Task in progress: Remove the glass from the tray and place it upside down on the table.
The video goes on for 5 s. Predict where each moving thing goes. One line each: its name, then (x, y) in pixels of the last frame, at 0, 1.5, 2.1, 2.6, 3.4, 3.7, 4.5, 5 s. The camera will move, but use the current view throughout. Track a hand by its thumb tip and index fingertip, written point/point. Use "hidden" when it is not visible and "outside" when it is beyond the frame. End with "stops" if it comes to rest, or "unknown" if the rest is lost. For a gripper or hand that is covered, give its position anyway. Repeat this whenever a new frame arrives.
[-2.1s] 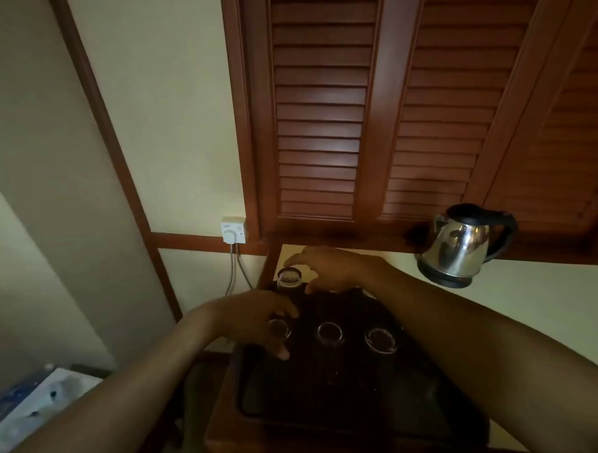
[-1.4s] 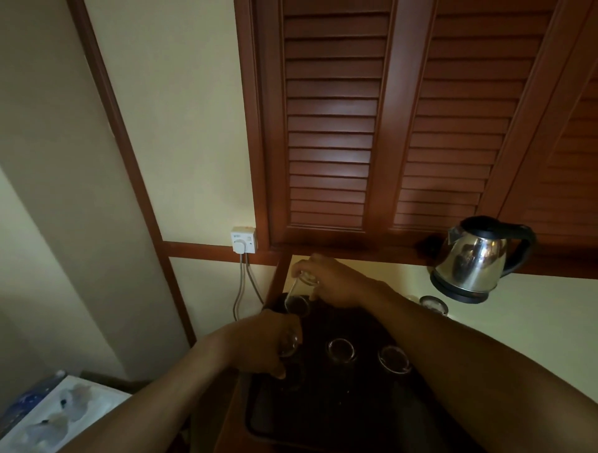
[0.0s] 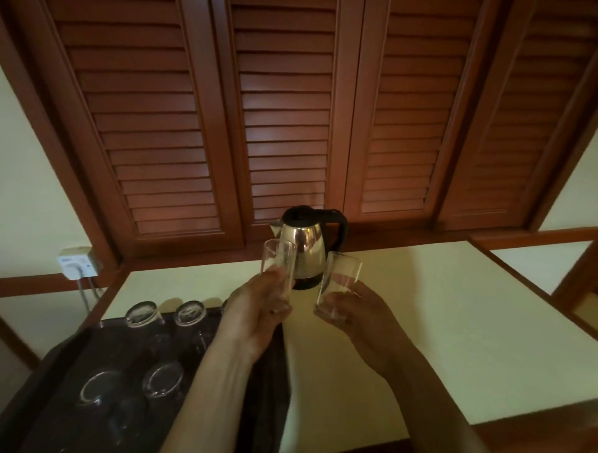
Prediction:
clear drinking glass: (278, 271) (449, 288) stops
clear drinking glass: (338, 285) (492, 334) (485, 334) (489, 328) stops
clear drinking glass: (237, 313) (237, 313) (237, 313) (237, 313) (237, 313) (239, 317) (247, 283) (270, 282)
clear drinking glass: (237, 378) (237, 378) (237, 378) (237, 378) (237, 378) (229, 377) (256, 350) (350, 311)
left hand: (286, 275)/(291, 269) (466, 305)/(456, 272) (468, 308)/(455, 274) (421, 288)/(433, 294) (210, 309)/(255, 286) (220, 335)/(252, 311) (245, 296)/(237, 268) (280, 278)/(286, 283)
right hand: (324, 298)/(325, 283) (485, 354)/(493, 316) (476, 359)/(486, 321) (528, 307)/(536, 277) (261, 379)/(244, 323) (238, 392)/(215, 368) (262, 351)/(262, 324) (359, 325)/(350, 319)

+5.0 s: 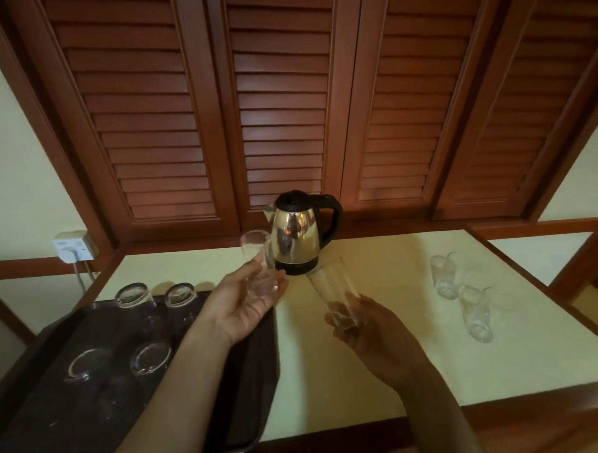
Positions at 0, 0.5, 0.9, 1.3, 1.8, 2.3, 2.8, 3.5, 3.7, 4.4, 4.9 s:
clear drinking glass: (260, 264) (342, 281) (383, 290) (395, 286) (396, 283) (398, 282) (403, 282) stops
clear drinking glass: (336, 293) (407, 312) (431, 324) (450, 324) (446, 325) (438, 322) (445, 318) stops
clear drinking glass: (183, 306) (183, 306) (183, 306) (183, 306) (183, 306) (183, 306) (183, 306) (183, 306) (185, 299) (186, 298) (205, 262)
clear drinking glass: (155, 371) (155, 371) (155, 371) (155, 371) (155, 371) (155, 371) (155, 371) (155, 371) (155, 371) (165, 364) (232, 323)
left hand: (268, 261)/(274, 266) (362, 299)/(345, 272) (399, 307)/(390, 279) (414, 304)/(405, 277) (417, 301)/(408, 275) (419, 300)/(409, 276) (359, 293)/(367, 280) (183, 306)/(207, 285) (175, 317)/(202, 296) (167, 320)/(192, 295) (200, 264)/(184, 253)
right hand: (344, 307)/(338, 301) (390, 337)/(405, 297) (418, 348)/(430, 307) (433, 347)/(453, 306) (432, 348)/(443, 309) (426, 349)/(436, 312) (425, 313)/(462, 270) (184, 376)/(170, 318) (148, 388)/(131, 339) (172, 385)/(152, 358) (230, 330)/(246, 309)

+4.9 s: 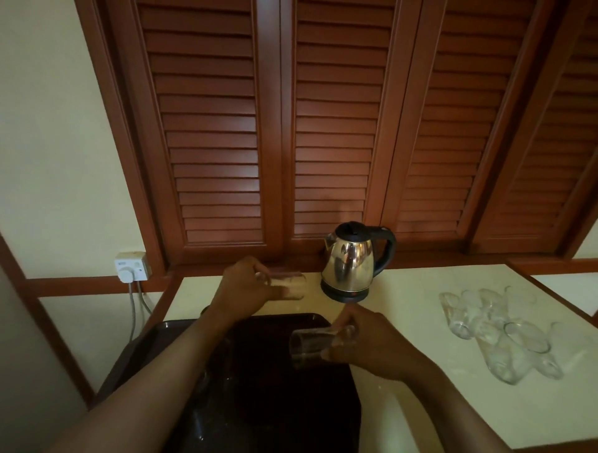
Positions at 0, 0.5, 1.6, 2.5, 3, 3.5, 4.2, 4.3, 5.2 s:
clear drinking glass: (283, 287) (335, 277) (419, 323) stops
clear drinking glass: (320, 346) (407, 337) (458, 367) (452, 356) stops
clear drinking glass: (214, 328) (214, 328) (214, 328) (214, 328) (214, 328) (212, 320) (230, 329) (240, 328) (350, 316)
clear drinking glass: (201, 394) (201, 394) (201, 394) (201, 394) (201, 394) (188, 405) (272, 369) (292, 358) (408, 355)
left hand: (287, 288)/(271, 277) (353, 283)/(349, 280) (441, 347)/(428, 314) (383, 316)/(387, 298) (225, 312)/(255, 300) (204, 338)/(231, 316) (227, 348)/(226, 318) (241, 342)/(230, 317) (366, 328)/(356, 303)
right hand: (322, 353)/(336, 332) (404, 343)/(406, 322) (463, 391)/(471, 353) (438, 343)/(472, 298) (289, 366)/(278, 326) (205, 413)/(170, 388) (274, 377)/(286, 351) (293, 369)/(308, 348) (395, 392)/(398, 346)

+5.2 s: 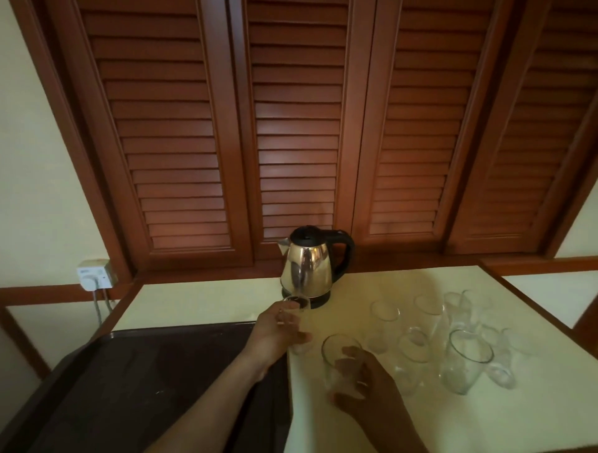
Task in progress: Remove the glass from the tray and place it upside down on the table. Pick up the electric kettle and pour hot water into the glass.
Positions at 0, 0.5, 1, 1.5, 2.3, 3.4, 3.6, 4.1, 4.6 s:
clear drinking glass: (297, 324) (313, 334) (322, 328) (331, 324) stops
steel electric kettle: (307, 265) (307, 265) (307, 265) (307, 265) (307, 265) (309, 262) (311, 251) (335, 243) (383, 271)
left hand: (306, 338)/(300, 311) (325, 356)/(318, 320) (331, 351)/(326, 318) (342, 347)/(337, 317) (297, 285)/(288, 268) (323, 276)/(297, 247) (324, 264)/(300, 233) (345, 260)/(325, 225) (400, 298)/(363, 238)
right hand: (325, 406)/(338, 356) (333, 405)/(343, 354) (333, 401)/(345, 351) (330, 399)/(344, 354) (347, 246)/(347, 240) (334, 245)/(337, 249) (344, 231)/(343, 238) (377, 216)/(374, 231) (440, 236)/(450, 254)

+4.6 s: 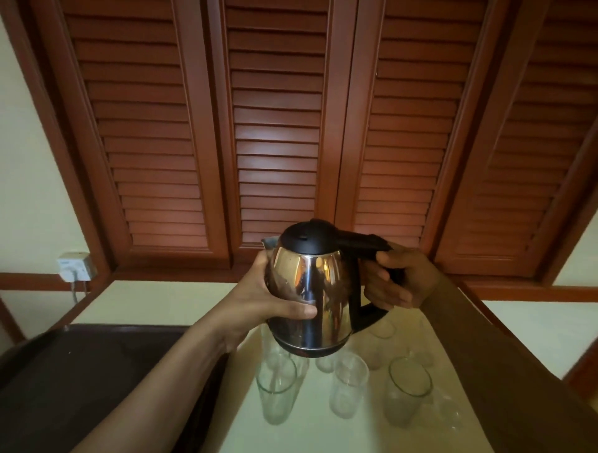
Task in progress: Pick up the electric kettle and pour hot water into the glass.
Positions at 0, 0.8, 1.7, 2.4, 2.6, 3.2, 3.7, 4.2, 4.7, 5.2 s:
steel electric kettle: (310, 289) (324, 450) outside outside outside outside outside outside outside outside
left hand: (311, 320)/(296, 253) outside/(295, 379) outside/(309, 400) (288, 418)/(275, 377) (290, 423)/(272, 374) (285, 420)/(263, 375) (286, 425)/(264, 374) stops
right hand: (362, 257)/(371, 278) (398, 423)/outside outside outside outside outside outside outside outside outside

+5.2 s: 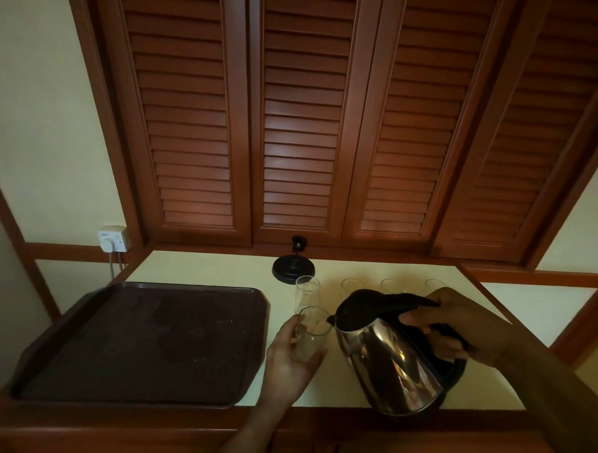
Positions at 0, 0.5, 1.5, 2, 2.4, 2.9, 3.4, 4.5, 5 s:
steel electric kettle: (386, 354) (386, 352) (385, 353) (387, 355) (388, 358) (394, 363) (446, 378) hidden hidden
left hand: (326, 350)/(305, 315) (325, 352)/(306, 316) (323, 353)/(308, 317) (325, 354)/(308, 319) (326, 355)/(307, 318) (329, 353)/(309, 318) (330, 355)/(308, 332) (384, 343)/(353, 320) (387, 344)/(366, 326)
right hand: (414, 330)/(432, 342) (412, 327)/(432, 338) (409, 325)/(426, 336) (410, 328)/(427, 337) (413, 332)/(429, 342) (439, 366)/(457, 391) (525, 413)/(520, 427) unknown

